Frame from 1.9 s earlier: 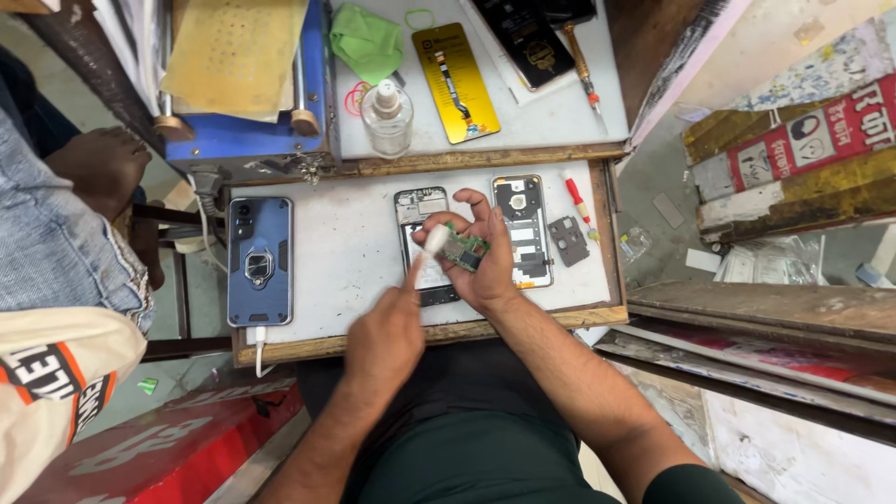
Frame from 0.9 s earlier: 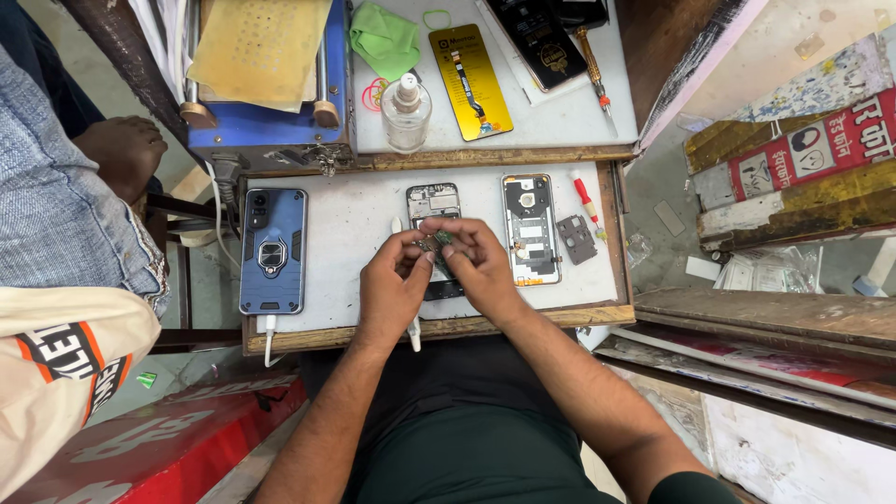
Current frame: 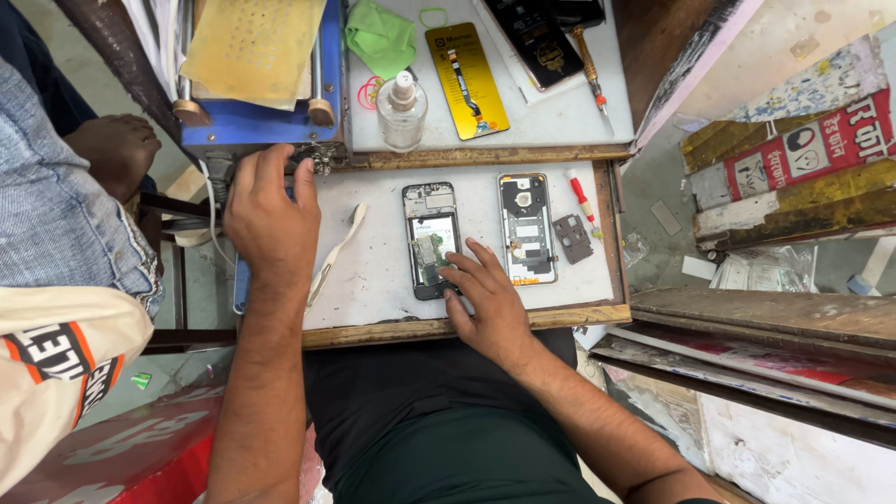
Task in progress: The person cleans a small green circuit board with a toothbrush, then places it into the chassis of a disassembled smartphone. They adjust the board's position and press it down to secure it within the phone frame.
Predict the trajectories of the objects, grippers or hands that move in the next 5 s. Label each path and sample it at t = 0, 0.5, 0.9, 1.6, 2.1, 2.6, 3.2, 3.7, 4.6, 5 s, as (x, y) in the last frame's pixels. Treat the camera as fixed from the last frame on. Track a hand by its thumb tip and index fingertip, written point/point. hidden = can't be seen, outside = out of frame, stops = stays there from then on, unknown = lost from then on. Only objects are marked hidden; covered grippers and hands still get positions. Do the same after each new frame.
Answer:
small thin metal blade: hidden (280, 168) hidden hidden hidden hidden (404, 262) (394, 284) hidden hidden
left hand: (306, 165)/(286, 150) (288, 178)/(277, 173) (388, 260)/(389, 248) (412, 259)/(414, 251) (408, 264)/(413, 256) (405, 263)/(413, 258) (399, 263)/(401, 252) (405, 264)/(404, 254) (418, 283)/(419, 271) (419, 286)/(418, 275)
right hand: (448, 293)/(441, 270) (443, 296)/(441, 262) (433, 292)/(442, 248) (440, 288)/(441, 257) (442, 287)/(440, 269) (443, 288)/(435, 275) (454, 280)/(435, 259) stops

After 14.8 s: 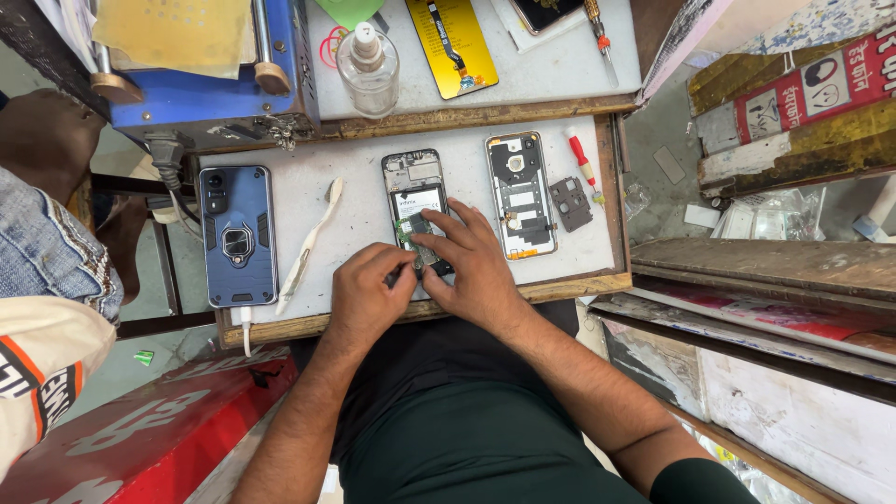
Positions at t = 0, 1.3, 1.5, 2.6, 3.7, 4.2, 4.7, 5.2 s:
left hand: (410, 266)/(411, 254) (410, 260)/(413, 254) (411, 260)/(414, 255) (377, 254)/(385, 247) (414, 258)/(413, 249) stops

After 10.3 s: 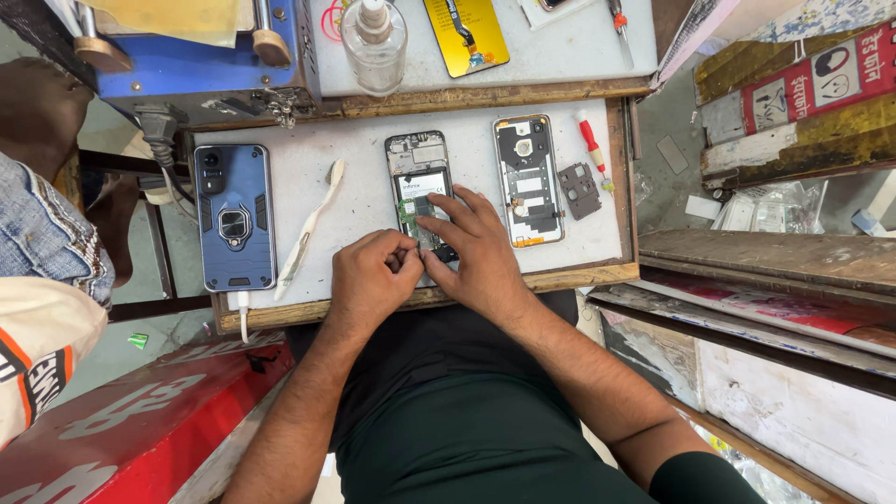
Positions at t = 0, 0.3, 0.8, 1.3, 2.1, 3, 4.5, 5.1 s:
white toothbrush: (309, 221) (309, 221) (309, 221) (309, 221) (309, 221) (408, 276) (353, 275) (314, 199)
small thin metal blade: (405, 253) (403, 249) (406, 255) (385, 245) (377, 237) stops
left hand: (413, 249)/(411, 244) (412, 247)/(409, 242) (416, 250)/(412, 246) (395, 240)/(397, 228) (383, 236)/(378, 215) (411, 300)/(407, 247) (347, 279)/(342, 236) (380, 236)/(370, 226)

